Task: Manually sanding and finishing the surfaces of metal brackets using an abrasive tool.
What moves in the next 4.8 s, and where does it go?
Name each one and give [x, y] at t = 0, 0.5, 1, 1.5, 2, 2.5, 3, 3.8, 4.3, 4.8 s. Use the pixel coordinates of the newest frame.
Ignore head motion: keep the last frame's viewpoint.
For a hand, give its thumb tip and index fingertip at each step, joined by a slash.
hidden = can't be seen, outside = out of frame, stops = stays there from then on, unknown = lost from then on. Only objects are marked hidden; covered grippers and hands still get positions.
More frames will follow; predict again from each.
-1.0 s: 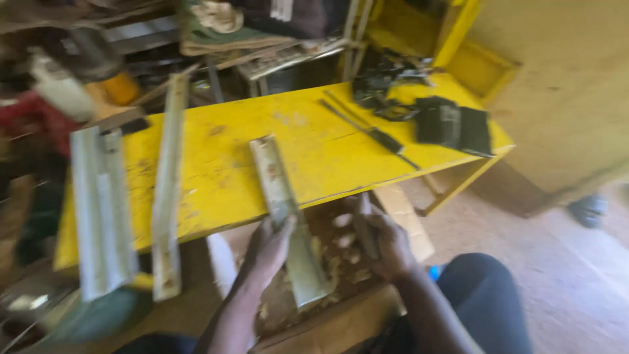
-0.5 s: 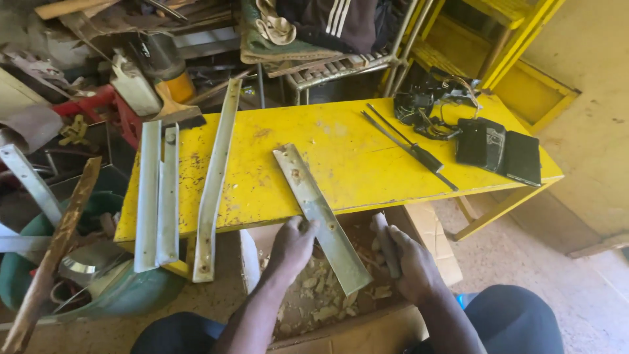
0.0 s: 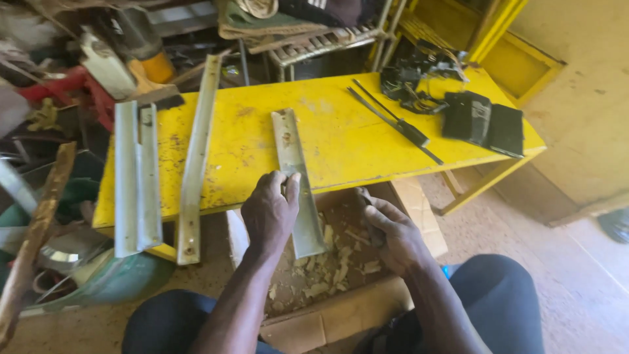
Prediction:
short rusty metal angle bracket: [298, 184] [301, 186] [301, 186] [301, 186] [301, 186] [300, 187] [300, 196] [321, 200] [299, 192] [323, 203]
folded piece of sandpaper: [371, 216] [350, 216] [347, 226] [416, 186] [373, 208] [374, 224] [381, 221] outside [373, 231] [373, 228]
left hand: [298, 182]/[290, 185] [345, 204]/[346, 202] [343, 207]/[339, 205] [293, 178]/[298, 173] [319, 211]/[278, 201] [307, 210]/[302, 208] [314, 222]/[315, 217] [305, 216]/[331, 230] [305, 217]/[306, 221] [327, 216]/[311, 199]
right hand: [368, 211]/[364, 205] [346, 219]/[345, 207] [349, 233]/[347, 214] [399, 198]/[390, 197] [372, 220]/[376, 213] [374, 228]/[368, 227] [384, 215]/[382, 204] outside/[610, 153] [371, 216]/[365, 226] [371, 213]/[369, 217]

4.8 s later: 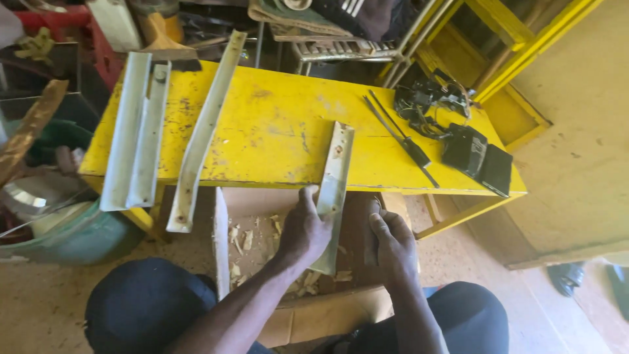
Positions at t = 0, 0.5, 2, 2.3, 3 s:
folded piece of sandpaper: [372, 232] [335, 190] hidden hidden hidden
left hand: [331, 212]/[317, 193] [330, 189]/[350, 207] [316, 193]/[330, 211] [319, 200]/[327, 210] [314, 188]/[325, 211]
right hand: [375, 217]/[371, 221] [337, 188]/[339, 191] [319, 123]/[322, 143] [324, 140]/[327, 152] [322, 139]/[324, 146]

